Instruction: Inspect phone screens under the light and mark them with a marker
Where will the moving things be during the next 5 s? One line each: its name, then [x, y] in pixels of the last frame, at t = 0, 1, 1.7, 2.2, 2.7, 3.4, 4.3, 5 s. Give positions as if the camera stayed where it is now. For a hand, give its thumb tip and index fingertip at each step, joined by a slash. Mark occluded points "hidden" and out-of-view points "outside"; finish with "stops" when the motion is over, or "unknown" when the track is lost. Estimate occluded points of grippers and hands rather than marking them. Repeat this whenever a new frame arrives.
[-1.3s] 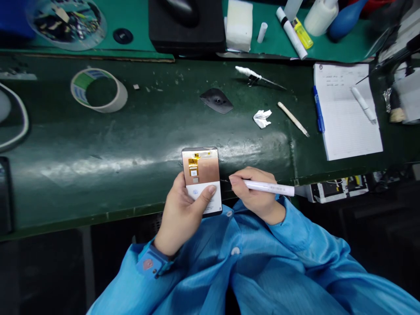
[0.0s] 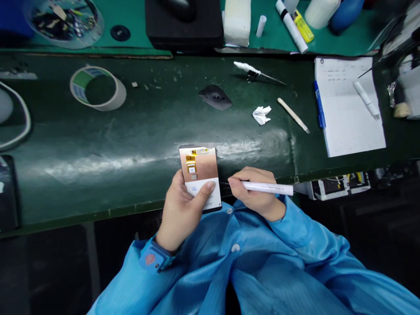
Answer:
phone screen with copper and white back: [200, 178] [190, 180] [186, 177] [184, 179] [185, 179] [185, 197] hidden hidden
white marker pen: [260, 186] [342, 146] outside outside outside outside stops
left hand: [216, 180]/[198, 171] [197, 181]/[197, 163] [195, 177]/[190, 157] [188, 180]/[189, 155] [183, 179]/[189, 155] [191, 194]/[203, 186] unknown
right hand: [228, 175]/[229, 188] [318, 127]/[310, 135] outside unknown

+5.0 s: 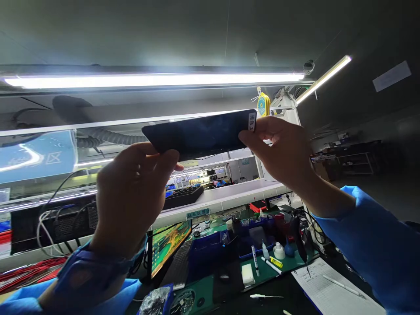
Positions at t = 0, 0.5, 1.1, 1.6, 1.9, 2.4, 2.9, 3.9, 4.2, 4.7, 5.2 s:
phone screen with copper and white back: [200, 135] [195, 137] [191, 138] [196, 140] [196, 147] outside outside outside outside outside [237, 254]
left hand: [174, 152]/[175, 161] [168, 153]/[168, 161] [167, 156]/[168, 162] [167, 175]/[176, 181] [171, 178]/[175, 186] outside unknown
right hand: [238, 132]/[241, 136] [232, 134]/[237, 138] [227, 139]/[232, 140] [216, 145]/[233, 154] [220, 151]/[233, 157] outside outside outside outside outside [237, 259]/[234, 259]

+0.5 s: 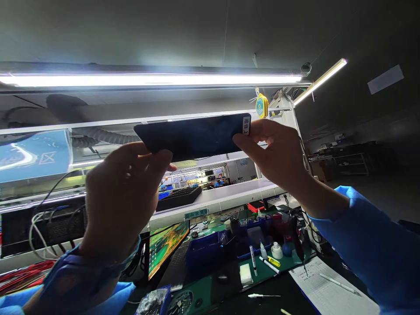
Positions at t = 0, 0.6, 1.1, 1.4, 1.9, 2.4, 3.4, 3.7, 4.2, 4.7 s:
phone screen with copper and white back: [194, 137] [190, 139] [195, 141] [195, 148] outside outside outside outside outside [235, 254]
left hand: [167, 154]/[166, 161] [166, 156]/[166, 163] [166, 175]/[175, 182] [170, 179]/[174, 186] outside unknown
right hand: [231, 135]/[235, 139] [225, 140]/[231, 141] [215, 146]/[231, 155] [219, 152]/[232, 158] outside outside outside outside outside [235, 259]/[232, 259]

